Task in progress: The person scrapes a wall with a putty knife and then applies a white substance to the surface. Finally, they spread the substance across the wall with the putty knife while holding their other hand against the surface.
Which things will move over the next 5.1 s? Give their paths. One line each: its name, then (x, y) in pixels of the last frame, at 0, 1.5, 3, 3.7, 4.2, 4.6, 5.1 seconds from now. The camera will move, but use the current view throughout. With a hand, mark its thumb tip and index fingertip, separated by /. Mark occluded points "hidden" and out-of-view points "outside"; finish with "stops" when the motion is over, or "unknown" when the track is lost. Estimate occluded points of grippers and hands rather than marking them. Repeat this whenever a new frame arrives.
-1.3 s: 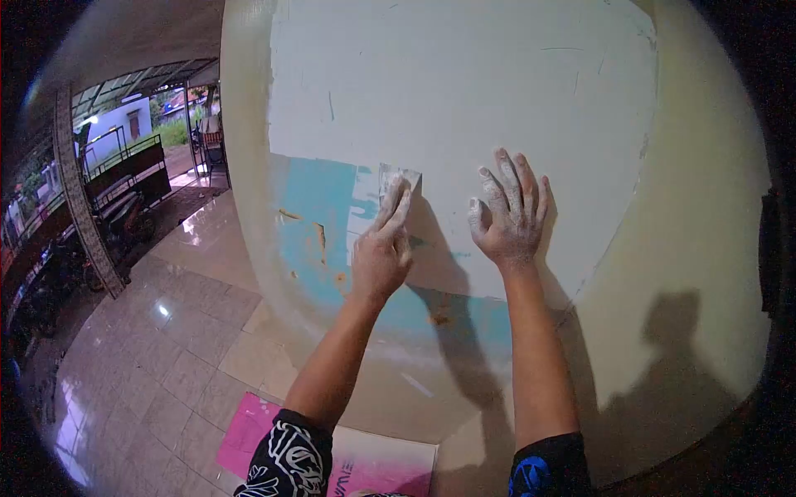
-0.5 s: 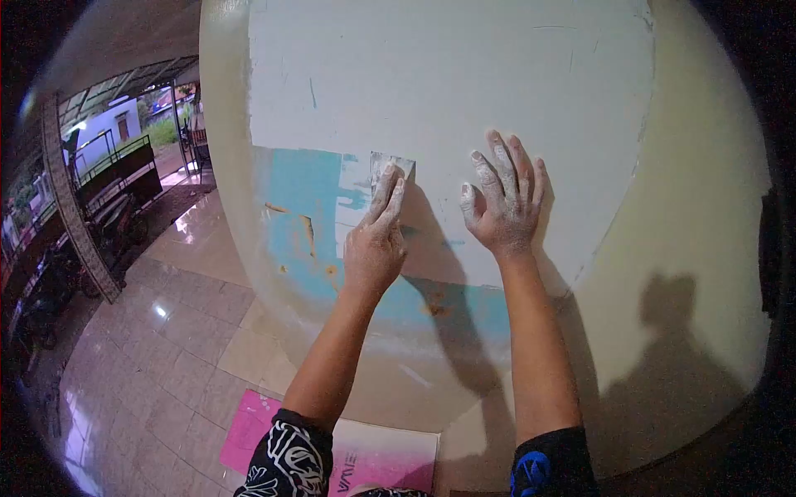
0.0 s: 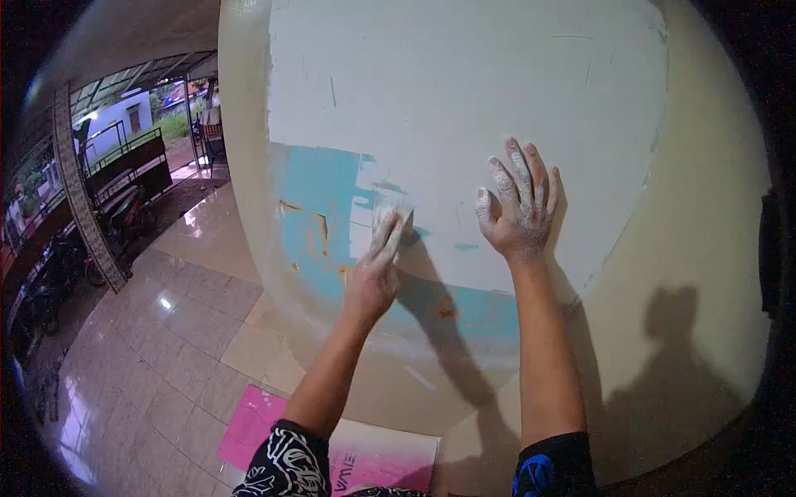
metal putty knife: (392, 217) (369, 243) (369, 262) (367, 263) (368, 245) (368, 245) (365, 265)
left hand: (385, 259)/(400, 221) (364, 285)/(377, 248) (363, 297)/(376, 266) (363, 295)/(377, 263) (362, 282)/(377, 251) (361, 285)/(376, 251) (361, 296)/(373, 266)

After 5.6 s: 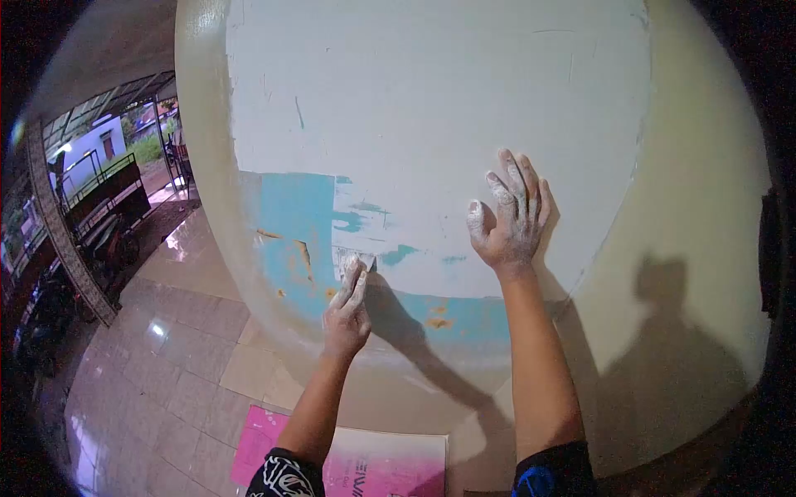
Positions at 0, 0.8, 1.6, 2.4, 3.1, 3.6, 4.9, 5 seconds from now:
metal putty knife: (356, 270) (368, 293) (383, 282) (394, 281) (399, 275) (397, 266) (389, 196) (383, 222)
left hand: (355, 305)/(364, 271) (369, 325)/(378, 292) (384, 314)/(393, 281) (394, 316)/(404, 284) (398, 310)/(410, 277) (393, 299)/(409, 264) (383, 245)/(399, 199) (378, 263)/(395, 220)

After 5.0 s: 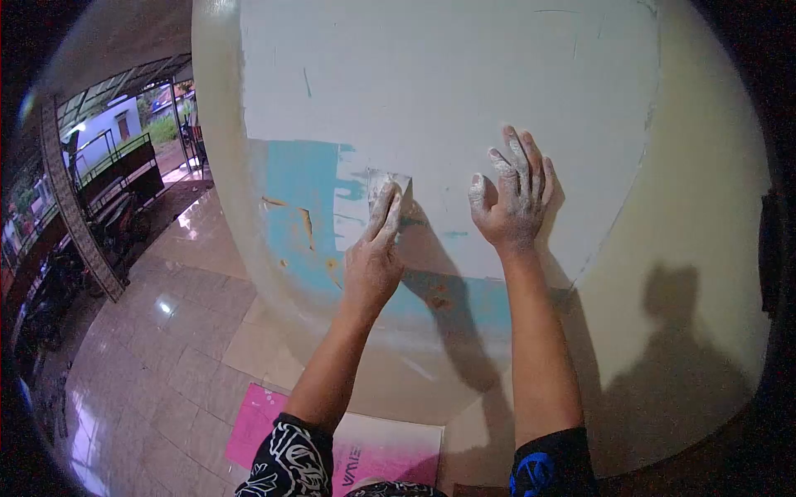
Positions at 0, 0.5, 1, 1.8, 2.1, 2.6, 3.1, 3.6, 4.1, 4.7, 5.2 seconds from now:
metal putty knife: (388, 195) (369, 160) (365, 187) (384, 165) (395, 168) (404, 179) (409, 163) (412, 163) (413, 162) (412, 224) (393, 207)
left hand: (381, 237)/(400, 194) (365, 208)/(380, 159) (358, 225)/(376, 184) (382, 214)/(399, 167) (389, 218)/(407, 172) (395, 225)/(415, 179) (403, 220)/(419, 167) (406, 216)/(422, 167) (414, 209)/(427, 166) (404, 263)/(423, 220) (397, 245)/(403, 203)

